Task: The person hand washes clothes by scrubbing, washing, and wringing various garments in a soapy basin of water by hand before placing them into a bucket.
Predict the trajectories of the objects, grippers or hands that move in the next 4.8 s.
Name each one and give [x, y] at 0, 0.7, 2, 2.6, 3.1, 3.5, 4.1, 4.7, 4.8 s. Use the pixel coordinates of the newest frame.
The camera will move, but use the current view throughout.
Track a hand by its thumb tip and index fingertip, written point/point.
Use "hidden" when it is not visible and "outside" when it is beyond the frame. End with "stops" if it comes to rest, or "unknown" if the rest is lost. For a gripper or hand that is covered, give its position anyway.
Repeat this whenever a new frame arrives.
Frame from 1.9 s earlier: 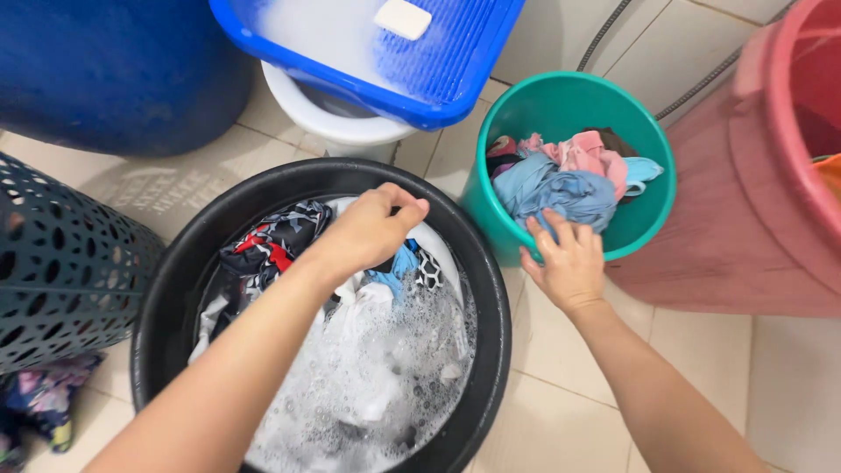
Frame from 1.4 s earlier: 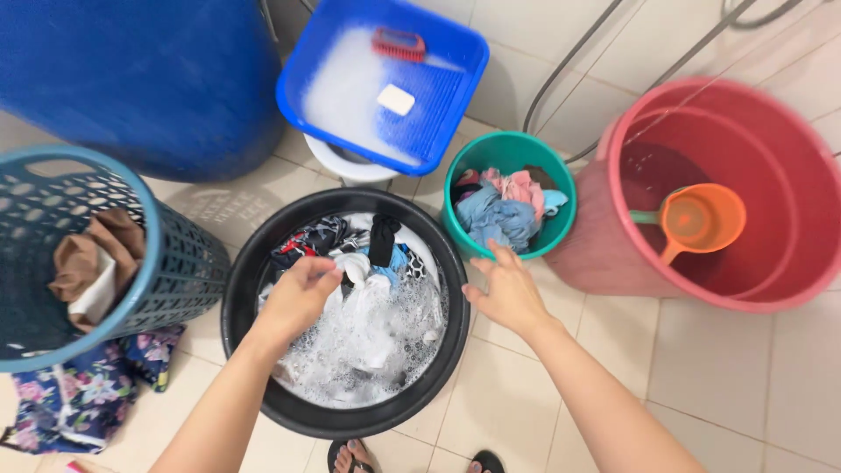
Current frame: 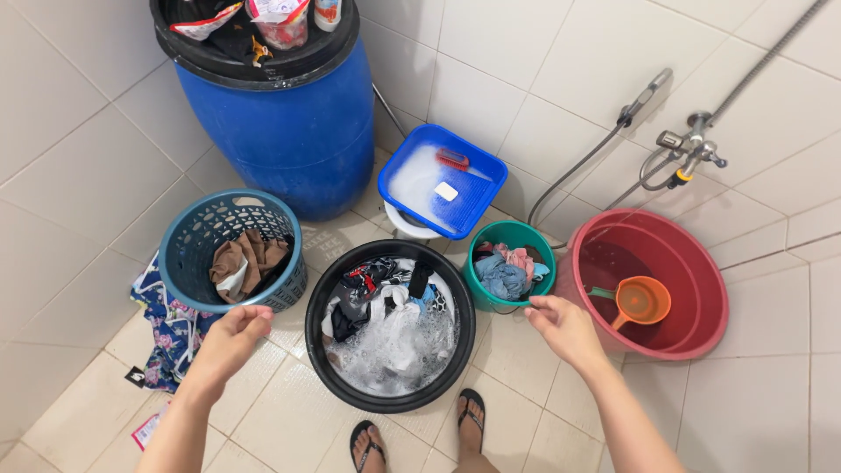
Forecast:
white garment: [393, 318] [393, 318] [393, 318] [393, 318] [393, 318] [393, 318] [393, 318] [401, 334] [399, 336]
left hand: [267, 321]/[269, 316] [364, 326]/[351, 322] [393, 370]/[382, 370] [406, 335]/[399, 336] [402, 336]/[394, 336] [394, 346]/[387, 344] [384, 346]/[371, 346] stops
right hand: [528, 314]/[533, 300] [529, 266]/[525, 255] [479, 296]/[475, 291] [475, 272]/[470, 267] [457, 299]/[454, 292] [433, 325]/[431, 317] [392, 318]/[387, 315] [405, 343]/[405, 336] [406, 343]/[408, 332]

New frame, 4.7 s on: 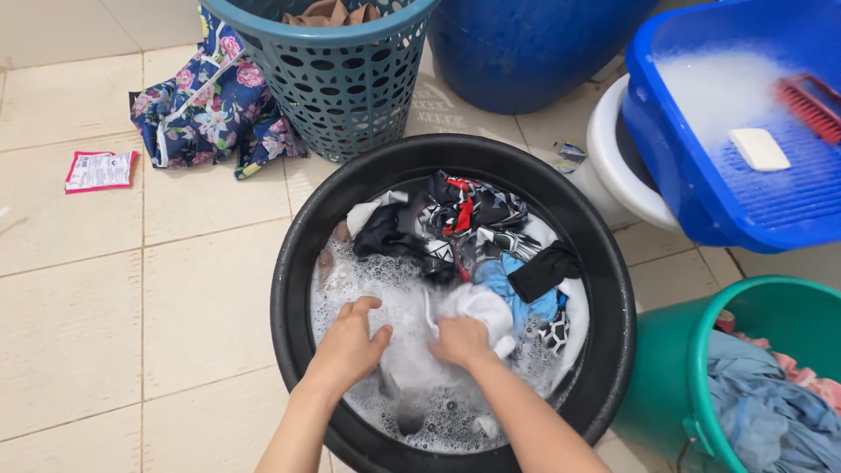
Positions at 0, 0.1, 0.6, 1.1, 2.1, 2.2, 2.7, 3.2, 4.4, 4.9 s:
white garment: [440, 322] [432, 325] [578, 320] [549, 304] [517, 278] [544, 273] [573, 315] [546, 279] [439, 298] [570, 288]
left hand: [387, 329]/[372, 301] [390, 335]/[380, 304] [458, 356]/[453, 300] [451, 265]/[438, 264] [465, 362]/[423, 264] [480, 356]/[432, 265] [460, 285]/[465, 273] [503, 252]/[510, 220] [433, 363]/[435, 322] [487, 365]/[419, 272]
right hand: [433, 343]/[442, 330] [433, 345]/[452, 331] [728, 318]/[665, 281] [641, 304]/[653, 302] [614, 227]/[580, 229] [686, 216]/[644, 214] [733, 297]/[695, 290] [529, 331]/[537, 295] [488, 349]/[470, 325] [685, 274]/[663, 236]

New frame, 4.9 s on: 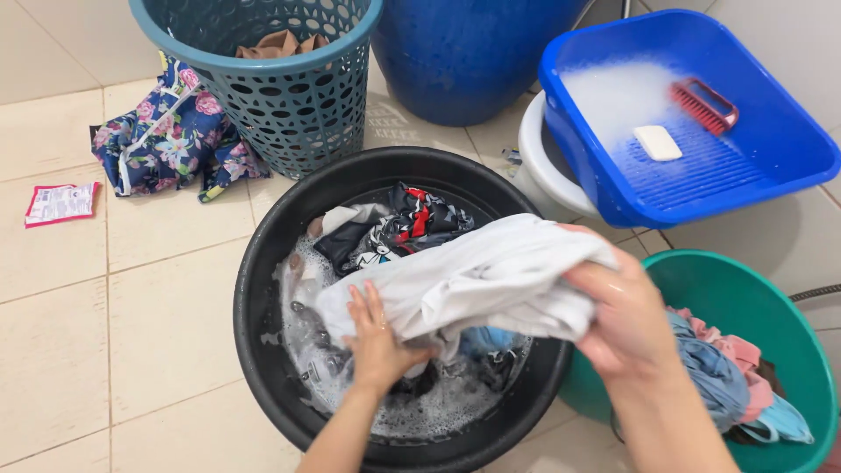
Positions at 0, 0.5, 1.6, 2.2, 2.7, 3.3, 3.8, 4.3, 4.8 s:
white garment: [473, 279] [456, 278] [437, 313] [402, 287] [421, 297] [400, 343] [413, 350] [613, 323] [720, 327]
left hand: [435, 362]/[367, 280] [420, 262]/[416, 243] [319, 258]/[394, 255] [340, 261]/[379, 239] [343, 258]/[387, 255] [430, 240]/[445, 260] [460, 289]/[434, 287] [524, 208]/[556, 250] [605, 252]/[582, 252]
right hand: [564, 259]/[550, 230] [564, 295]/[553, 288] [515, 289]/[464, 283] [508, 284]/[474, 322] [484, 251]/[441, 250] [389, 436]/[384, 399] [382, 437]/[384, 411] [673, 351]/[648, 306] outside/[798, 376]

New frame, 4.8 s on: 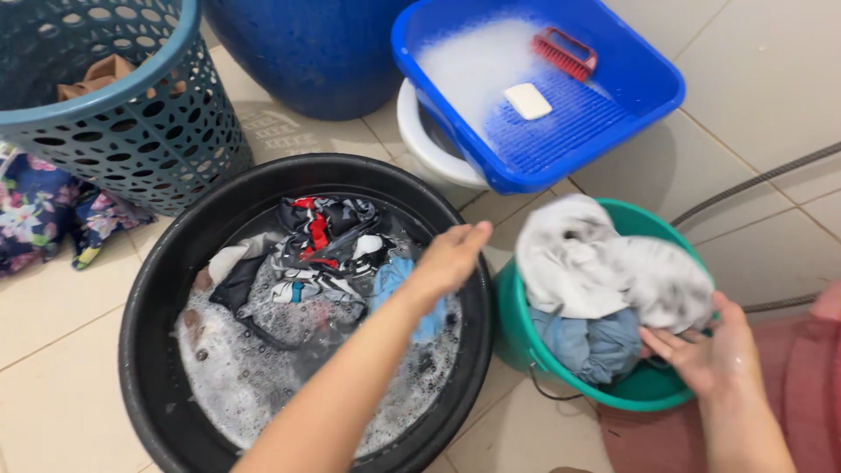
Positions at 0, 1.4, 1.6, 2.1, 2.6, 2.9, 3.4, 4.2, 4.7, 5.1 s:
white garment: [605, 267] [516, 241] stops
small light blue cloth: [401, 292] [326, 319] [350, 330] [348, 304] [382, 293] [381, 318] [325, 306] [544, 266] [611, 233] [588, 255]
left hand: [485, 225]/[474, 227] [335, 286]/[351, 290] [330, 304]/[352, 306] [345, 342]/[299, 295] [353, 323]/[347, 295] [374, 332]/[377, 288] [321, 247]/[359, 274] [473, 214]/[479, 239] [419, 235]/[423, 249] [332, 275]/[338, 282]
right hand: [718, 294]/[679, 290] [269, 337]/[307, 312] [342, 302]/[353, 303] [383, 343]/[387, 331] [422, 257]/[420, 273] [421, 264]/[373, 287] [303, 336]/[336, 338] [581, 205]/[584, 207] [541, 255]/[589, 218] [425, 276]/[440, 251]

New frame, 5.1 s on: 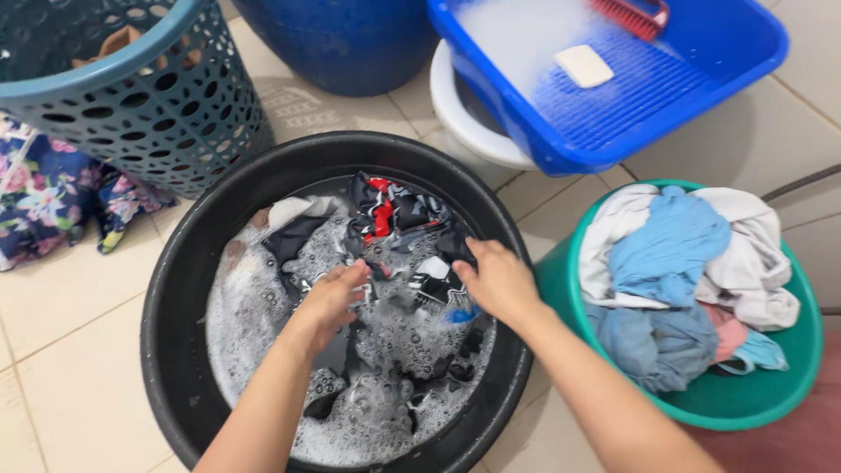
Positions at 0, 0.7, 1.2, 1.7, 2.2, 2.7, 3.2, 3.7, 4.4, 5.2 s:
black and white hexagon-print garment: [436, 289] [331, 312] [305, 294] [325, 287] [345, 310] [364, 277] [285, 241] [336, 281] [333, 276] [354, 350]
left hand: [359, 263]/[365, 270] [323, 278]/[366, 305] [315, 278]/[350, 273] [333, 320]/[319, 294] [378, 366]/[319, 278] [353, 301]/[351, 268] [282, 280]/[295, 232] [281, 258]/[345, 246] [364, 293]/[336, 235] [413, 270]/[411, 284]
right hand: [459, 264]/[475, 236] [349, 287]/[338, 296] [305, 291]/[339, 282] [418, 275]/[416, 247] [383, 287]/[373, 273] [453, 268]/[472, 236] [387, 251]/[402, 216] [405, 263]/[390, 248] [424, 212]/[367, 226] [334, 423]/[360, 403]

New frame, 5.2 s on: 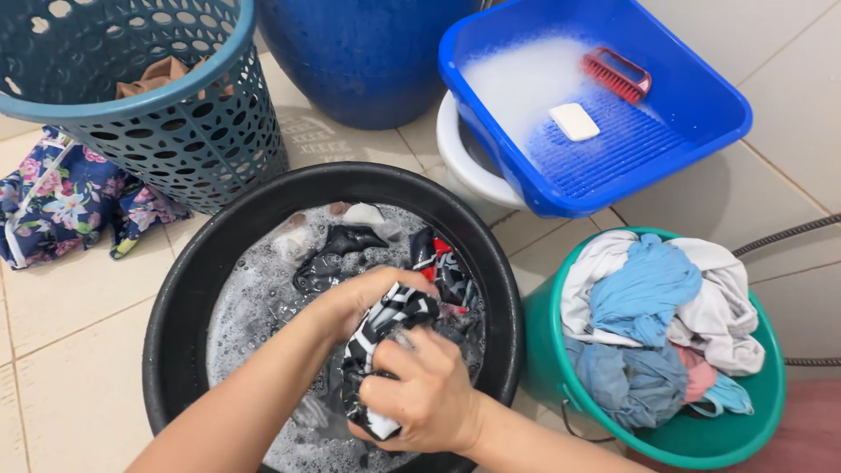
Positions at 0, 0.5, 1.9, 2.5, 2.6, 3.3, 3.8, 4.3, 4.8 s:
black and white hexagon-print garment: [388, 344] [593, 296] [640, 303] stops
black, gray and red garment: [443, 267] [443, 267] [431, 289] [421, 324] [422, 312] [359, 327] [397, 297] [364, 297] [364, 274]
left hand: [431, 285]/[428, 298] [529, 223]/[571, 277] [328, 319]/[336, 320] [408, 352]/[405, 301] [389, 334]/[390, 301] [343, 367]/[312, 302] [379, 337]/[365, 301] [366, 309]/[375, 279] [267, 259]/[317, 256]
right hand: [356, 417]/[382, 399] [681, 255]/[675, 251] [407, 360]/[431, 333] [452, 291]/[445, 288] [502, 271]/[490, 265] [404, 355]/[405, 338] [451, 255]/[436, 238] [384, 369]/[447, 276] [412, 273]/[431, 244]

